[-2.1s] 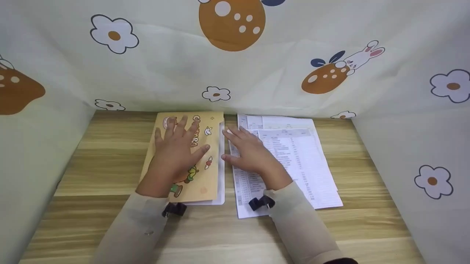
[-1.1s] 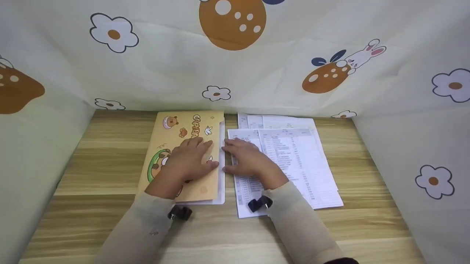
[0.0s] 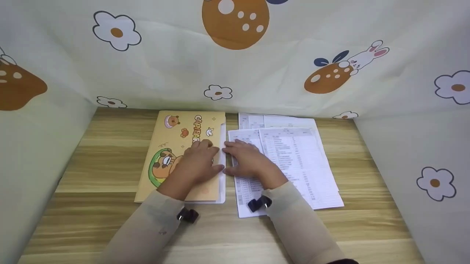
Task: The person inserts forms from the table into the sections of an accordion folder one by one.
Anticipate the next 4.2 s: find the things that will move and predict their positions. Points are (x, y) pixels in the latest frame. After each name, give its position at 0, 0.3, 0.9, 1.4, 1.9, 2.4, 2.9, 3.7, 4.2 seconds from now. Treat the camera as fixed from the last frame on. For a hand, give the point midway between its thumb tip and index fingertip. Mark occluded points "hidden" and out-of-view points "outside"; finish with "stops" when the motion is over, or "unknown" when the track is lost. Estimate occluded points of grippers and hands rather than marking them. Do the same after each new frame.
left hand: (218, 159) (219, 156) (218, 147) (219, 140) (219, 137) (213, 132) (200, 123) (186, 117) (177, 116)

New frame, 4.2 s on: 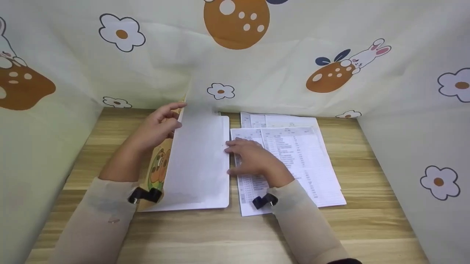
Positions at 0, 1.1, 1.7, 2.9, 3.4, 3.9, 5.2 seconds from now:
white printed form: (302, 166) (302, 166) (302, 166) (299, 167) (299, 165) (299, 164) (300, 148)
right hand: (224, 164) (266, 154) (297, 152) (312, 157) (313, 157) (313, 156) (325, 136)

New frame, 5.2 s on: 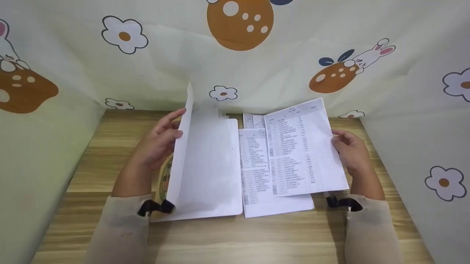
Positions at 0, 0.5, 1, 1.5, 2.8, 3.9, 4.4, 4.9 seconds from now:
yellow cartoon accordion folder: (195, 161) (203, 159) (207, 160) (231, 159) stops
white printed form: (303, 149) (297, 140) (285, 131) (282, 132) (243, 147) (234, 152) stops
left hand: (180, 123) (187, 120) (193, 121) (219, 122) stops
right hand: (329, 137) (324, 129) (316, 120) (316, 120) (262, 131) (244, 145) (241, 148) (276, 142)

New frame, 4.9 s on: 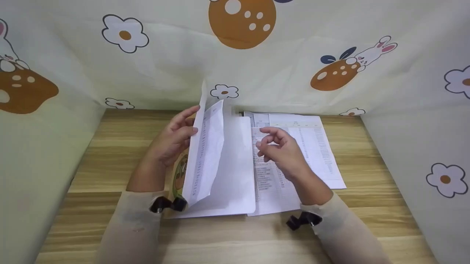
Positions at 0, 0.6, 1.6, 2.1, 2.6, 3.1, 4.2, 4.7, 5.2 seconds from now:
white printed form: (275, 168) (275, 168) (275, 168) (276, 168) (276, 167) (276, 166) (281, 165) (286, 158) (303, 148)
right hand: (256, 140) (285, 142) (289, 160) (288, 164) (288, 164) (288, 164) (301, 152) (311, 153) (328, 143)

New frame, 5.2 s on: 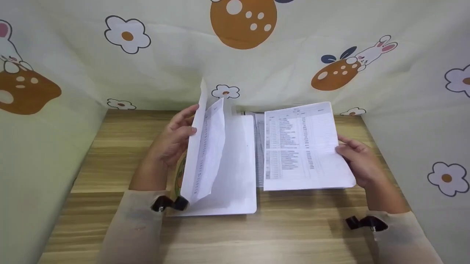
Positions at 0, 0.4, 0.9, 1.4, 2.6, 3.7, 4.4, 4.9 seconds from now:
white printed form: (304, 147) (300, 142) (287, 137) (268, 140) (244, 151) (229, 154) stops
right hand: (329, 143) (330, 138) (319, 132) (302, 133) (272, 139) (245, 148) (238, 150) (250, 147)

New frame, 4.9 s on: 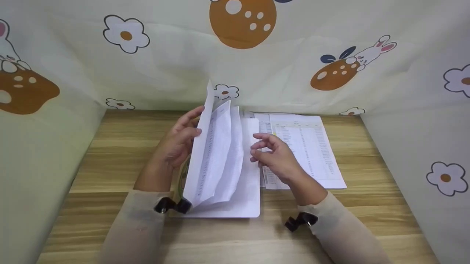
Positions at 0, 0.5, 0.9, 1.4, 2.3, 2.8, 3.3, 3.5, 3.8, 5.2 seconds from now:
form with yellow and green stripe: (304, 149) (304, 149) (304, 149) (304, 149) (304, 149) (304, 149) (305, 149) (305, 148) (304, 149) (314, 144)
right hand: (249, 147) (280, 141) (304, 139) (321, 138) (323, 146) (323, 149) (322, 149) (322, 149) (322, 148) (336, 143)

